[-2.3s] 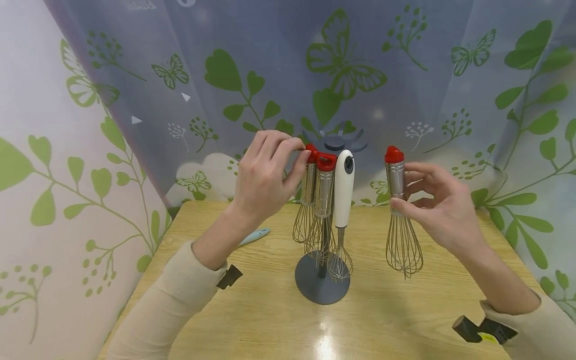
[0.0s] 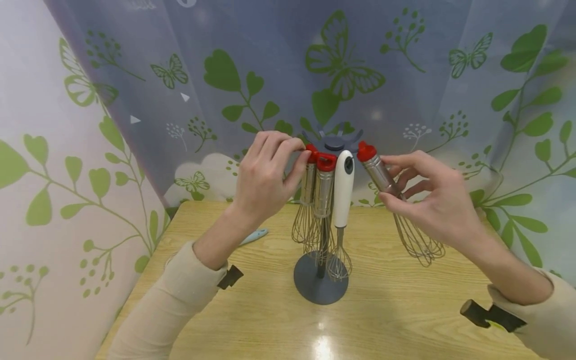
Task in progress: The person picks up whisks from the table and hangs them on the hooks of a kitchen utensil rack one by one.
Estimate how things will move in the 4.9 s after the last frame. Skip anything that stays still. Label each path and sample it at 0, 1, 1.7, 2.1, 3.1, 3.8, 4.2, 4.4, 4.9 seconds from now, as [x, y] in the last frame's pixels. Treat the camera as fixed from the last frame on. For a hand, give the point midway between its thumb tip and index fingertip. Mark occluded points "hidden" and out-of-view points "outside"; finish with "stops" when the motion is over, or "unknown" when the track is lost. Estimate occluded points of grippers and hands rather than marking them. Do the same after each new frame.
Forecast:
steel whisk with red cap: [392, 195] [375, 197] [364, 196] [359, 196] stops
right hand: [378, 180] [366, 184] [359, 186] [356, 188] [352, 190] [355, 189] [367, 176] [371, 170] [372, 153]

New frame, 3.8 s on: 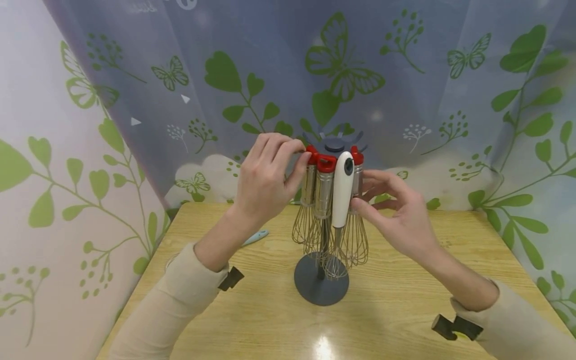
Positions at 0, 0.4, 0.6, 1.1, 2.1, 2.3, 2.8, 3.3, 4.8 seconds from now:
right hand: [354, 190] [366, 177] [370, 170] [371, 153] [366, 147] [364, 149] [360, 152] [363, 153] [362, 147]

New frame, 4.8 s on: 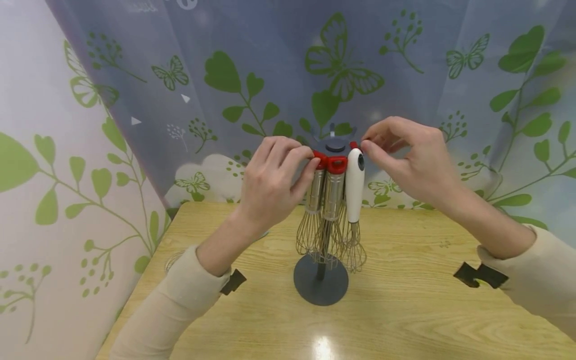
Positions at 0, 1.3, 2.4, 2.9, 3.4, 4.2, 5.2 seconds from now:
whisk with light blue handle: [264, 234] [264, 234] [264, 234] [264, 234] [264, 234] [249, 237] [250, 235]
left hand: [311, 157] [268, 182] [260, 213] [255, 223] [254, 230] stops

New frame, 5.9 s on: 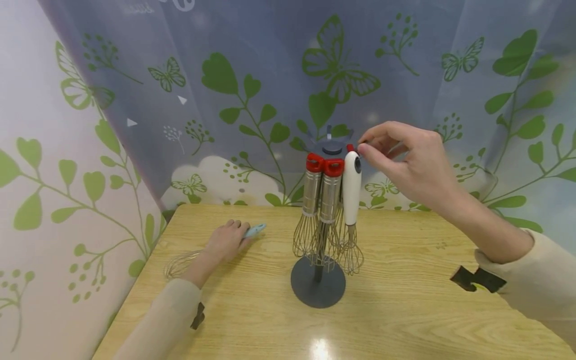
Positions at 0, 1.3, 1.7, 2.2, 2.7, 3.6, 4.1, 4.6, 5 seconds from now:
whisk with light blue handle: [248, 234] [245, 218] [245, 213] [246, 206] [247, 199] [250, 193] [252, 189] [257, 184] [259, 182]
left hand: [252, 231] [256, 213] [260, 209] [263, 199] [265, 191] [271, 178] [276, 172] [281, 168] [284, 169]

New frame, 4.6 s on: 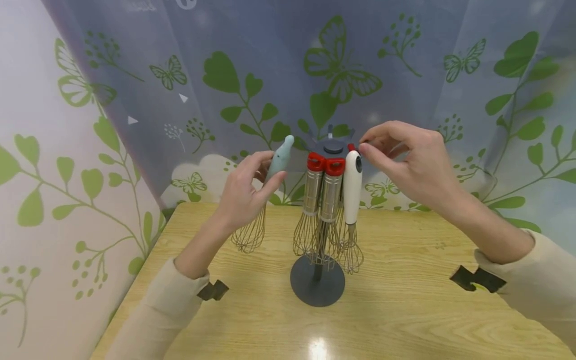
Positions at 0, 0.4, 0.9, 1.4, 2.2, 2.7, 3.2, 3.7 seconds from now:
whisk with light blue handle: [266, 186] [270, 185] [272, 184] [275, 182] [279, 181] [283, 186] [290, 185] [294, 184]
left hand: [283, 168] [286, 169] [288, 166] [291, 166] [296, 168] [299, 172] stops

